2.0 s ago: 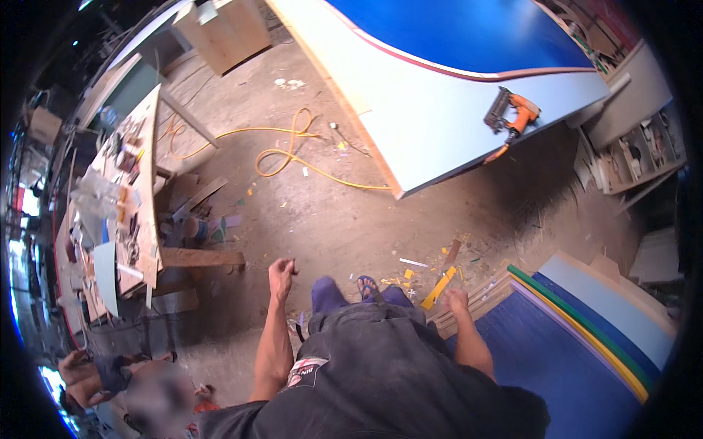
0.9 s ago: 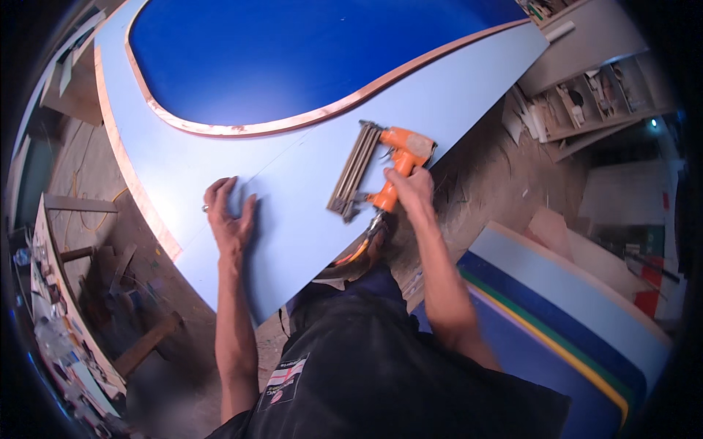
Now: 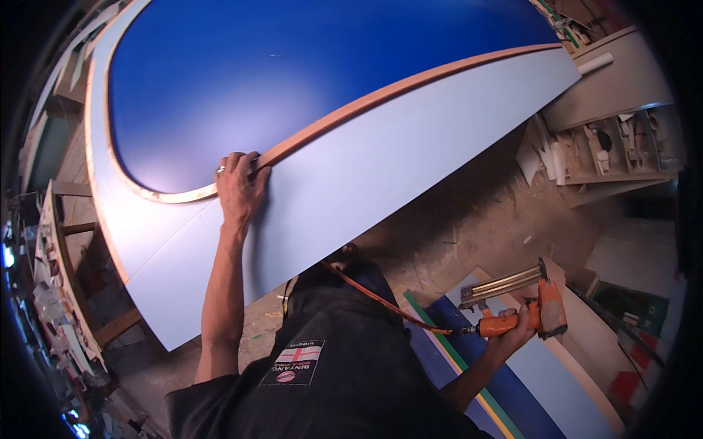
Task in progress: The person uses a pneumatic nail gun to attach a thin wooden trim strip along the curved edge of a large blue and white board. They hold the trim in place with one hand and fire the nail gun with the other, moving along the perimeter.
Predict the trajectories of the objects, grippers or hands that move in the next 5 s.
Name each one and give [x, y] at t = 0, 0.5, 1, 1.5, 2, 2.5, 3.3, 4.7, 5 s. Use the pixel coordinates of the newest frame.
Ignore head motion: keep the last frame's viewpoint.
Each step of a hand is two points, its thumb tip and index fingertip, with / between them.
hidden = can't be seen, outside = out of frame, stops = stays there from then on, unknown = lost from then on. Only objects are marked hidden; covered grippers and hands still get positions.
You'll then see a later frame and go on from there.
orange pneumatic nail gun: [527, 307] [557, 255] [522, 151] [494, 89] [454, 97] [464, 108] [482, 112] [499, 115] [509, 126]
left hand: [265, 169]/[255, 154] [256, 173]/[250, 164] [373, 118]/[361, 97] [412, 82]/[408, 77] [401, 110]/[396, 105] [408, 117]/[403, 112] [420, 122]/[416, 119] [433, 115]/[425, 102] [372, 144]/[360, 127]
right hand: [523, 307]/[531, 301] [565, 247]/[560, 243] [527, 141]/[519, 137] [479, 68]/[478, 74] [435, 83]/[437, 95] [446, 98]/[447, 106] [463, 109]/[468, 121] [491, 104]/[486, 113] [505, 111]/[496, 114]

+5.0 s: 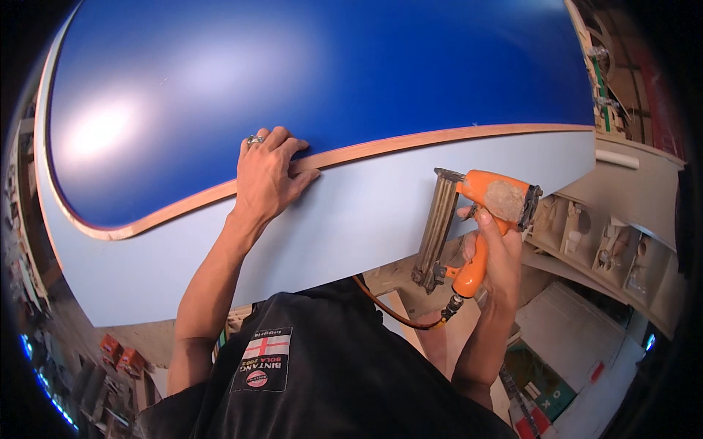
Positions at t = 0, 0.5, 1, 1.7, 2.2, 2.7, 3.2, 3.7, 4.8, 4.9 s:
orange pneumatic nail gun: [483, 211] [423, 184] [410, 181] [427, 180] [431, 180] [429, 177] [436, 188] [494, 280] [314, 217] [323, 212]
left hand: [312, 171]/[305, 148] [316, 175]/[311, 165] [325, 173]/[319, 166] [332, 169]/[325, 166] [337, 165]/[332, 161] [337, 161]/[330, 166] [339, 156]/[334, 139] [173, 228]/[131, 211] [256, 193]/[249, 180] [260, 193]/[254, 180]
right hand: [483, 209]/[473, 200] [411, 182]/[409, 182] [397, 179]/[399, 179] [407, 185]/[411, 192] [412, 186]/[415, 188] [410, 184]/[411, 202] [420, 192]/[419, 180] [499, 280]/[497, 267] [297, 222]/[307, 210] [302, 220]/[312, 210]

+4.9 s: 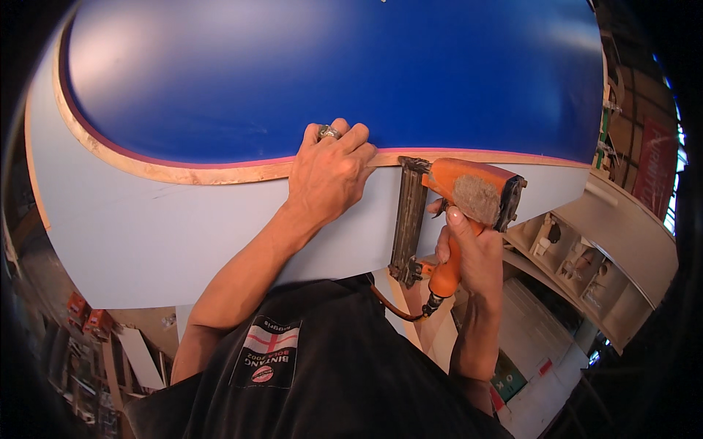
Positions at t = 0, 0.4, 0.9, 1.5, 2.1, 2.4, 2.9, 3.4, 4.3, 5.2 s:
orange pneumatic nail gun: [461, 204] [468, 204] [472, 215] [465, 214] [493, 287] [486, 277] [486, 300] [422, 274] [405, 237] [414, 274]
left hand: [368, 166]/[366, 153] [373, 172]/[376, 158] [383, 171]/[386, 158] [378, 169]/[380, 155] [188, 249]/[165, 248] outside/[390, 430] [340, 388]/[330, 375] [287, 171]/[285, 152] [286, 181]/[282, 166] [301, 195]/[298, 177]
right hand: [449, 207]/[440, 198] [453, 208]/[442, 208] [456, 219]/[446, 222] [447, 218]/[440, 215] [497, 284]/[502, 270] [489, 276]/[491, 263] [488, 300]/[494, 283] [406, 285]/[404, 258] [363, 254]/[373, 240] [376, 280]/[382, 267]

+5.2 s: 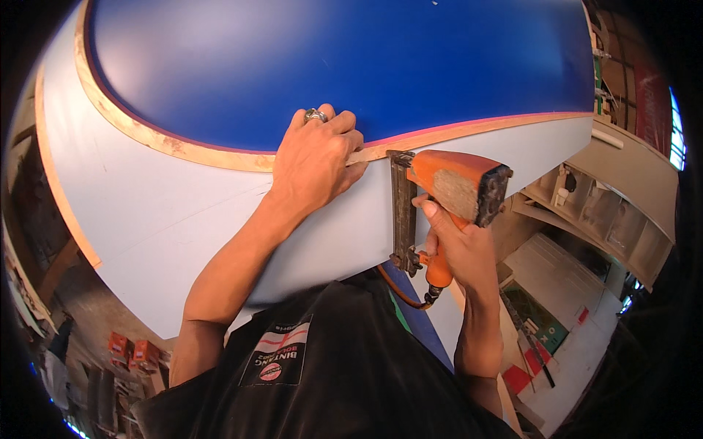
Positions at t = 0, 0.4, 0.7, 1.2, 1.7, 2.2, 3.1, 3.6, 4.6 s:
orange pneumatic nail gun: [448, 198] [481, 235] [473, 246] [461, 254] [467, 248] [474, 248] [484, 248] [449, 260] [443, 250]
left hand: [354, 164]/[351, 151] [246, 179]/[245, 118] [195, 119]/[195, 94] [310, 172]/[309, 153] [311, 172]/[310, 156] [310, 165]/[313, 151] [314, 167]/[321, 154] [323, 189]/[321, 171] [335, 194]/[328, 190]
right hand: [426, 205]/[426, 199] [472, 235]/[473, 214] [473, 245]/[475, 224] [464, 256]/[469, 231] [465, 247]/[461, 249] [467, 242]/[465, 221] [484, 260]/[479, 241] [430, 271]/[426, 247] [410, 273]/[411, 254]

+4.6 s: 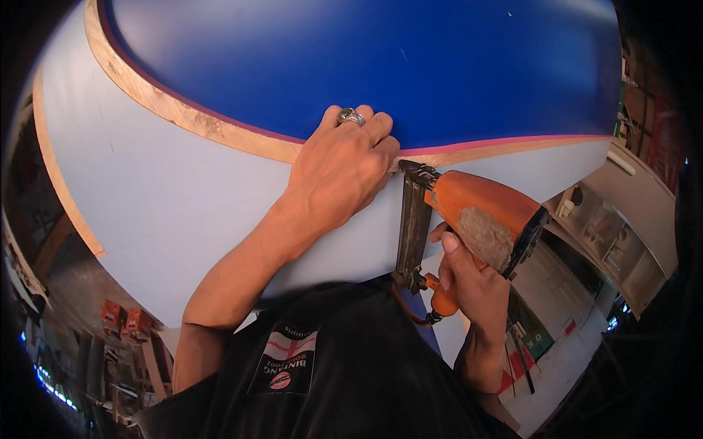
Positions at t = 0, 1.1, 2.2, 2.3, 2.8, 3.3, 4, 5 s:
orange pneumatic nail gun: [470, 224] [491, 265] [423, 330] [416, 341] [362, 387] [341, 390] [387, 344] [432, 238]
left hand: [380, 166]/[376, 161] [369, 153]/[373, 137] [345, 324]/[355, 297] [296, 311]/[301, 287] [191, 253]/[185, 219] [221, 124]/[257, 67] [309, 128]/[326, 107] [306, 131]/[318, 113]
right hand: [442, 240]/[443, 225] [479, 271]/[483, 246] [423, 330]/[420, 320] [419, 339]/[420, 329] [364, 392]/[376, 378] [340, 395]/[355, 386] [353, 342]/[371, 337] [403, 229]/[417, 230]

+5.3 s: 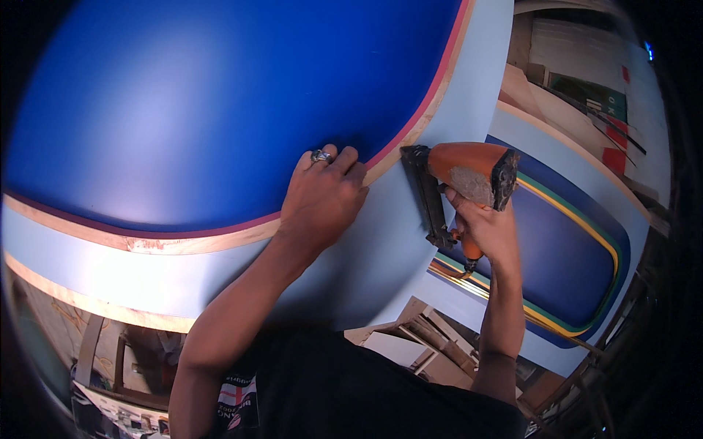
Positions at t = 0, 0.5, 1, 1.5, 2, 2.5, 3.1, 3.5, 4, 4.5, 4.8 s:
orange pneumatic nail gun: [464, 180] [464, 179] [464, 180] [462, 184] [457, 210] [423, 230] [425, 229] [424, 229] [425, 230] [425, 354] [384, 367]
left hand: [358, 189]/[355, 177] [360, 190]/[357, 176] [359, 190]/[357, 174] [360, 191]/[357, 174] [363, 187]/[358, 175] [315, 213]/[309, 204] [317, 215]/[311, 207] [317, 213]/[311, 203] [313, 211]/[306, 201] [291, 217]/[292, 179] [161, 230]/[117, 197]
right hand: [448, 193]/[453, 182] [449, 193]/[452, 178] [448, 195]/[451, 183] [449, 200]/[451, 187] [439, 224]/[446, 211] [400, 247]/[410, 231] [402, 245]/[408, 225] [401, 245]/[410, 228] [407, 249]/[415, 236] [420, 350]/[423, 345] [385, 371]/[379, 361]

